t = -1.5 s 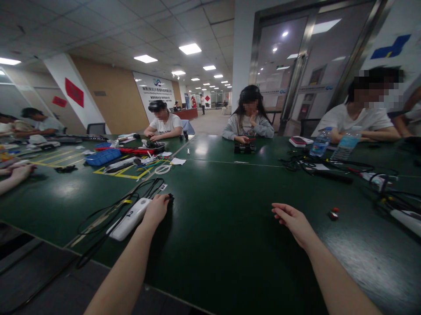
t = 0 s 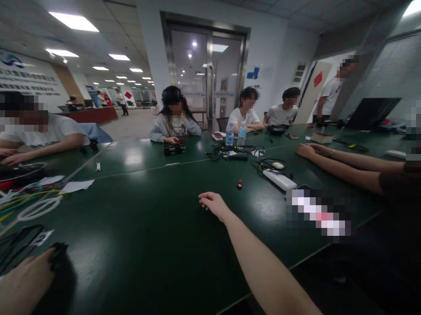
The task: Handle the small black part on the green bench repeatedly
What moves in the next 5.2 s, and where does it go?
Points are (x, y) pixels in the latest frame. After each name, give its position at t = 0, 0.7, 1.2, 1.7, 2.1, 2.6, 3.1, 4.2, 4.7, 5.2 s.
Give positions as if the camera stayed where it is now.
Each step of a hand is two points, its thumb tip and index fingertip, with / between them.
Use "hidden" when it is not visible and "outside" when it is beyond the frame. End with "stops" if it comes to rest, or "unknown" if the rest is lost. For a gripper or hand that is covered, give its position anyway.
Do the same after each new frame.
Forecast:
small black part: (106, 233) (160, 214) (186, 214) stops
tiny silver metal piece: hidden hidden hidden hidden hidden hidden (213, 189) (213, 188) (207, 188) (188, 203)
right hand: (202, 200)/(198, 197) (202, 200)/(198, 197) (201, 200)/(197, 197) (192, 216)/(186, 211) (189, 221)/(184, 216) (190, 216)/(189, 210) (212, 189)/(212, 190) (213, 189)/(213, 189) (208, 189)/(208, 188) (191, 209)/(189, 203)

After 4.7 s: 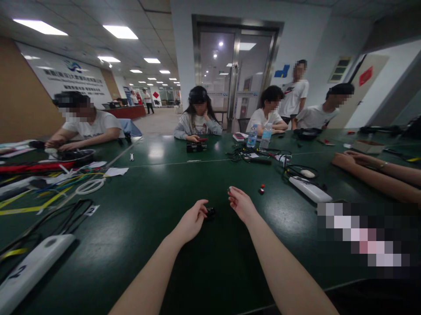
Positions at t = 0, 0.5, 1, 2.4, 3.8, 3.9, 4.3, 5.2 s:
small black part: (210, 212) (209, 209) (210, 209) (207, 215) (105, 226) stops
tiny silver metal piece: (230, 188) (211, 200) hidden hidden hidden hidden hidden hidden
left hand: (203, 214)/(208, 202) (205, 206)/(207, 199) (209, 211)/(211, 206) (202, 215)/(207, 214) (94, 227)/(96, 225) (93, 228)/(96, 226) (94, 230)/(96, 229) (97, 233)/(99, 231)
right hand: (231, 190)/(230, 188) (214, 207)/(212, 200) (212, 212)/(209, 206) (221, 197)/(219, 195) stops

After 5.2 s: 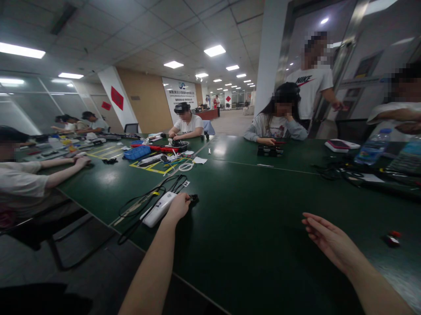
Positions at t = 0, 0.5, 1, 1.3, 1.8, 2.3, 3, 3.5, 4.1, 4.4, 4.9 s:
small black part: (194, 199) (193, 200) (193, 199) (193, 200) (193, 199) (193, 200) (228, 201) (284, 226) stops
left hand: (189, 201)/(190, 200) (189, 197)/(190, 201) (189, 199)/(189, 200) (189, 200)/(190, 200) (186, 199)/(191, 197) (188, 200)/(191, 198) (221, 205)/(228, 192) (275, 231)/(284, 213) stops
right hand: (308, 221)/(305, 214) (307, 221)/(304, 214) (308, 220)/(304, 215) (308, 220)/(304, 214) (307, 220)/(304, 214) (307, 220)/(304, 214) (308, 219)/(304, 214) (307, 222)/(302, 215) (302, 228)/(292, 218) (300, 232)/(288, 220) (295, 237)/(285, 223)

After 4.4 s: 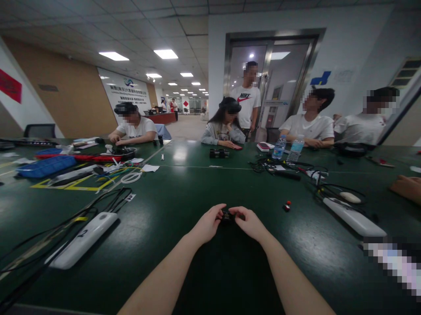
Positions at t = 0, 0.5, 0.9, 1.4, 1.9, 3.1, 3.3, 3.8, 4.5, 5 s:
left hand: (219, 221)/(225, 206) (219, 221)/(226, 206) (219, 221)/(226, 205) (219, 221)/(225, 204) (219, 221)/(225, 205) (219, 221)/(225, 205) (218, 221)/(225, 207) (219, 220)/(226, 208) (218, 214)/(220, 195) (219, 214)/(219, 196)
right hand: (237, 218)/(229, 211) (233, 224)/(227, 214) (230, 223)/(226, 215) (229, 219)/(225, 217) (227, 220)/(223, 217) (229, 222)/(225, 213) (238, 212)/(233, 206) (233, 217)/(226, 214) (234, 212)/(230, 203) (234, 208)/(231, 204)

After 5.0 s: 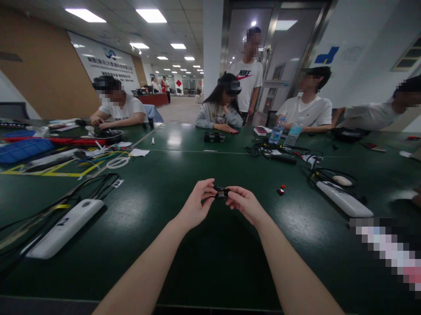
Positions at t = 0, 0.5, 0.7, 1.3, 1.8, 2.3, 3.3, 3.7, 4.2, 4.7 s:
small black part: (221, 192) (221, 193) (220, 197) (219, 205) (219, 203) (219, 205) (220, 203) (220, 199) (223, 200) (195, 195)
tiny silver metal piece: hidden hidden hidden hidden hidden (252, 182) (228, 190) (220, 195) hidden hidden
left hand: (212, 200)/(212, 181) (212, 201)/(214, 182) (211, 203)/(217, 183) (211, 209)/(219, 187) (213, 208)/(219, 187) (213, 211)/(220, 189) (214, 203)/(221, 195) (220, 201)/(222, 193) (220, 200)/(223, 200) (193, 196)/(196, 194)
right hand: (228, 193)/(225, 189) (229, 194)/(227, 189) (226, 198)/(224, 196) (219, 210)/(215, 202) (222, 199)/(222, 195) (250, 183)/(249, 183) (229, 192)/(228, 188) (222, 200)/(221, 195) (227, 193)/(223, 193) (232, 191)/(228, 190)

